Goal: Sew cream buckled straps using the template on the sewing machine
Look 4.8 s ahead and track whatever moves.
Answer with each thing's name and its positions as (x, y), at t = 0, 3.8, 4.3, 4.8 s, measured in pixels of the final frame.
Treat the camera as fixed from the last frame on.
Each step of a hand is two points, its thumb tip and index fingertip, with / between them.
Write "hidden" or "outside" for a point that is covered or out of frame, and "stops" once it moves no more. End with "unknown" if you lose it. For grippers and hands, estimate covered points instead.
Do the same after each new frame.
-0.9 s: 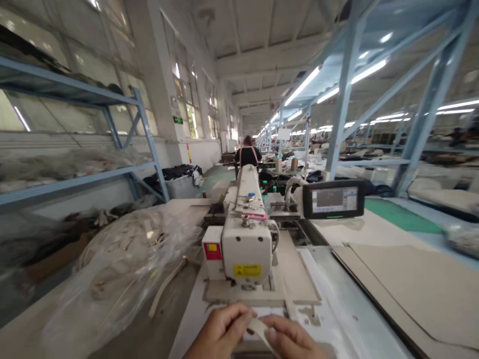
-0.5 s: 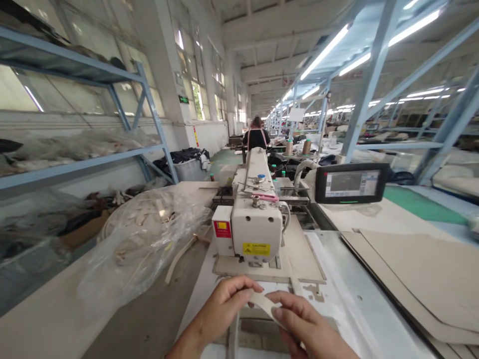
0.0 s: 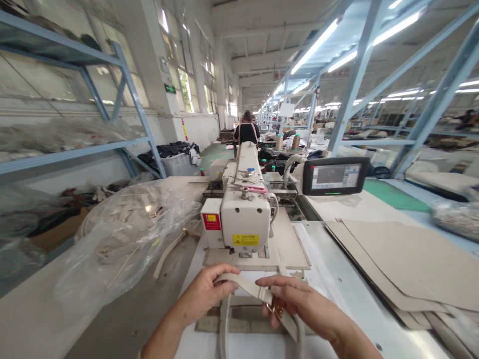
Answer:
cream buckled strap: (263, 295) hidden hidden (265, 309)

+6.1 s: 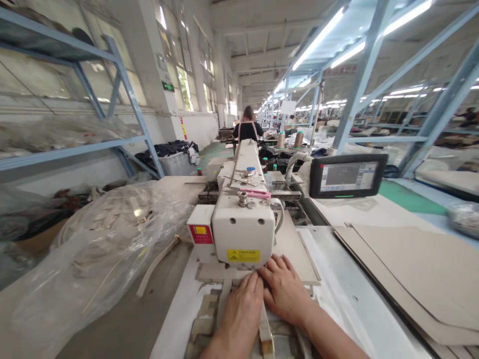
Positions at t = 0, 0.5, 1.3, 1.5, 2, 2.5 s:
cream buckled strap: (264, 327) (263, 334) (263, 332) (262, 328) (260, 338) (255, 339)
left hand: (248, 290)/(262, 273) (250, 294)/(263, 277) (249, 294)/(262, 277) (249, 293)/(262, 277) (245, 302)/(260, 284) (239, 303)/(254, 282)
right hand: (262, 284)/(253, 268) (267, 287)/(255, 266) (266, 285)/(256, 271) (265, 286)/(256, 272) (261, 294)/(254, 279) (256, 293)/(249, 280)

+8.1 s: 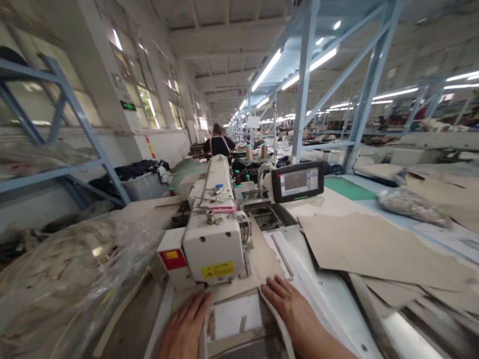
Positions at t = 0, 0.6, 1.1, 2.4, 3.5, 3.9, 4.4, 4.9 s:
cream buckled strap: (123, 306) (123, 306) (123, 306) (123, 306) (133, 308) (208, 356) (251, 352) (251, 347)
left hand: (193, 327)/(212, 298) (200, 311)/(220, 288) unknown
right hand: (269, 313)/(262, 287) (279, 305)/(270, 281) (275, 296)/(269, 270) (289, 300)/(265, 284) (289, 295)/(265, 283) (283, 297)/(268, 281) (262, 304)/(246, 288) (246, 293)/(235, 286)

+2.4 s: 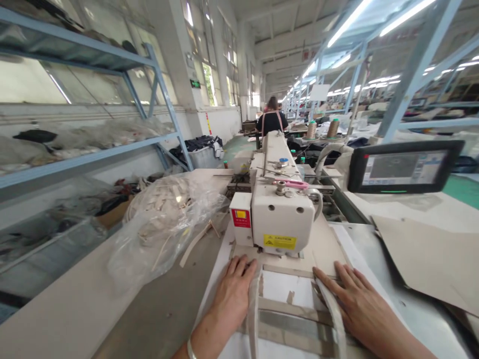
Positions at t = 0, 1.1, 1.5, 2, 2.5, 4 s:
cream buckled strap: (197, 239) (204, 244) (266, 305) (297, 321) (296, 317) (286, 332)
cream bag panel with handle: (314, 249) (326, 251) stops
left hand: (243, 285)/(256, 263) (204, 251)/(213, 250) (264, 308)/(278, 304) (292, 283)/(303, 278) (291, 284)/(300, 283) (275, 294)/(291, 282)
right hand: (344, 297)/(316, 270) (344, 292)/(316, 269) (339, 291)/(321, 269) (315, 287)/(296, 266) (296, 270)/(284, 260) (296, 284)/(280, 271)

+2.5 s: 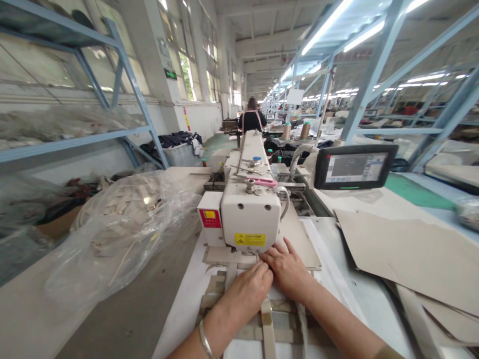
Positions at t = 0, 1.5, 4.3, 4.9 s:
cream buckled strap: (266, 311) (256, 328) hidden hidden
cream bag panel with handle: (410, 254) (410, 254) (402, 255) (288, 249)
left hand: (262, 280)/(272, 277) (248, 291)/(263, 277) unknown
right hand: (267, 265)/(257, 257) (267, 279)/(253, 268) (422, 260)/(407, 249) (269, 275)/(257, 276)

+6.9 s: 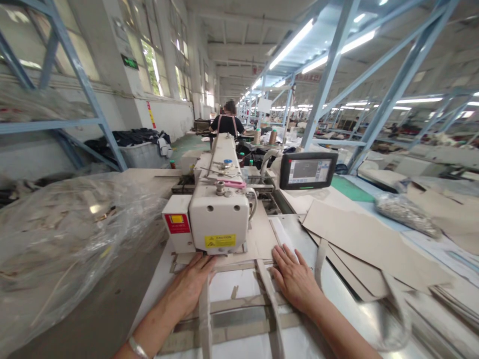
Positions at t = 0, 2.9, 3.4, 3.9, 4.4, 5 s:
right hand: (273, 269)/(272, 250) (266, 285)/(255, 270) (244, 328)/(227, 327) unknown

